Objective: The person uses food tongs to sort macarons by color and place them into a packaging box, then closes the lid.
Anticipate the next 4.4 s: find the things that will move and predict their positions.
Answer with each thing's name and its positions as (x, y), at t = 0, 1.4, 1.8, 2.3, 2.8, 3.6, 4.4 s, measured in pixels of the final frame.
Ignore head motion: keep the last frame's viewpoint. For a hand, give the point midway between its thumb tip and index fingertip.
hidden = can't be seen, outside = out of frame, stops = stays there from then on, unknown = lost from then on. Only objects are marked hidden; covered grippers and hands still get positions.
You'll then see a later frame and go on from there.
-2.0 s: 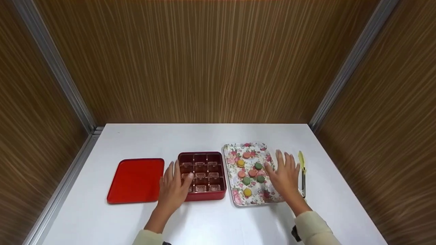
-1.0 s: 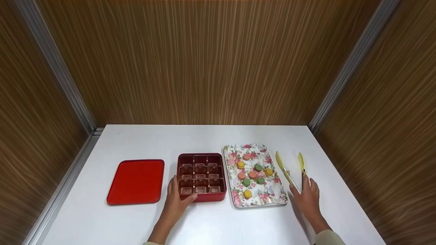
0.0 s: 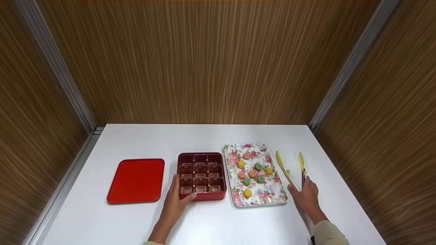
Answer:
yellow-tipped food tongs: (296, 174) (295, 174) (295, 174) (296, 173) (292, 171) (283, 183) (280, 197)
right hand: (303, 180) (299, 176) (301, 176) (303, 174) (299, 173) (289, 185) (289, 201)

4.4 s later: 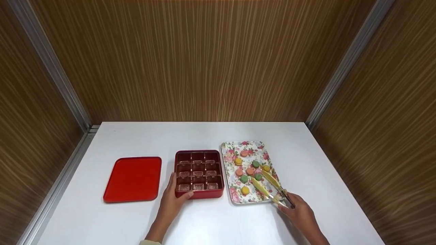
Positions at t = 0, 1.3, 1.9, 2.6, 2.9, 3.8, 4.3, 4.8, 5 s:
yellow-tipped food tongs: (277, 194) (274, 191) (276, 187) (268, 179) (262, 176) (220, 182) (212, 190) stops
green macaron: (258, 177) (259, 176) (259, 171) (250, 162) (241, 158) (198, 169) (188, 180) (187, 183) (182, 187)
right hand: (286, 198) (285, 196) (286, 192) (277, 184) (270, 180) (231, 185) (222, 192) stops

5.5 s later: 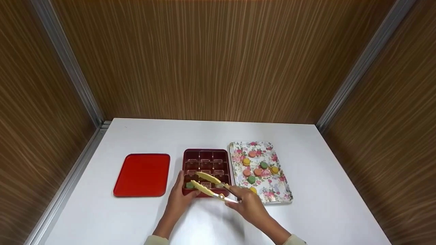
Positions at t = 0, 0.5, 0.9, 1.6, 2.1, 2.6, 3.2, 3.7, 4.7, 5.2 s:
yellow-tipped food tongs: (221, 189) (239, 186) (262, 184) (281, 180) (280, 179) (278, 178) (277, 178) (277, 178) (267, 171) (252, 169)
green macaron: (264, 165) (264, 165) (264, 165) (264, 165) (264, 165) (264, 164) (264, 164) (264, 164) (253, 157) (239, 154)
right hand: (230, 193) (250, 191) (271, 188) (291, 185) (288, 183) (287, 181) (286, 180) (284, 180) (274, 176) (262, 172)

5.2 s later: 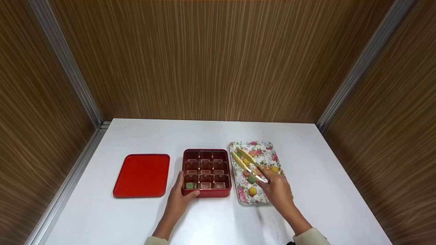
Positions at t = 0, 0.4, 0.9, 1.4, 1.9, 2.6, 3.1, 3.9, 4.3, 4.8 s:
yellow-tipped food tongs: (252, 169) (233, 167) (218, 172) (210, 176) (209, 178) (223, 179) (244, 185) (269, 190) stops
green macaron: (238, 154) (218, 154) (201, 161) (194, 166) (191, 173) stops
right hand: (262, 172) (243, 172) (227, 175) (220, 179) (219, 181) (233, 183) (253, 191) (278, 197) stops

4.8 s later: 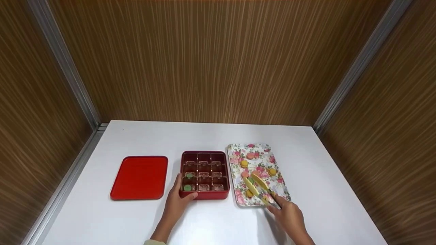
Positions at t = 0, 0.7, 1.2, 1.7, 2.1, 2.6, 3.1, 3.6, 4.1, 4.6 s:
yellow-tipped food tongs: (266, 194) (265, 194) (266, 192) (261, 184) (246, 173) (218, 168) (207, 167) stops
green macaron: (251, 180) (251, 180) (252, 177) (246, 169) (233, 160) (203, 156) (192, 157) (191, 159) (190, 164) (190, 164)
right hand: (275, 198) (274, 198) (274, 197) (270, 188) (256, 177) (227, 170) (215, 168) stops

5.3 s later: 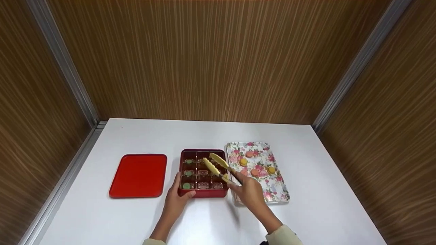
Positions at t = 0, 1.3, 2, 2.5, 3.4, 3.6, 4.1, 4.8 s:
yellow-tipped food tongs: (225, 173) (269, 184) (269, 186) (269, 187) (269, 185) (270, 186) (269, 186) (258, 180)
pink macaron: (255, 172) (255, 172) (255, 172) (255, 172) (258, 171) (258, 172) (258, 171) (244, 165)
right hand: (235, 176) (277, 187) (278, 190) (278, 191) (278, 191) (278, 191) (278, 191) (266, 184)

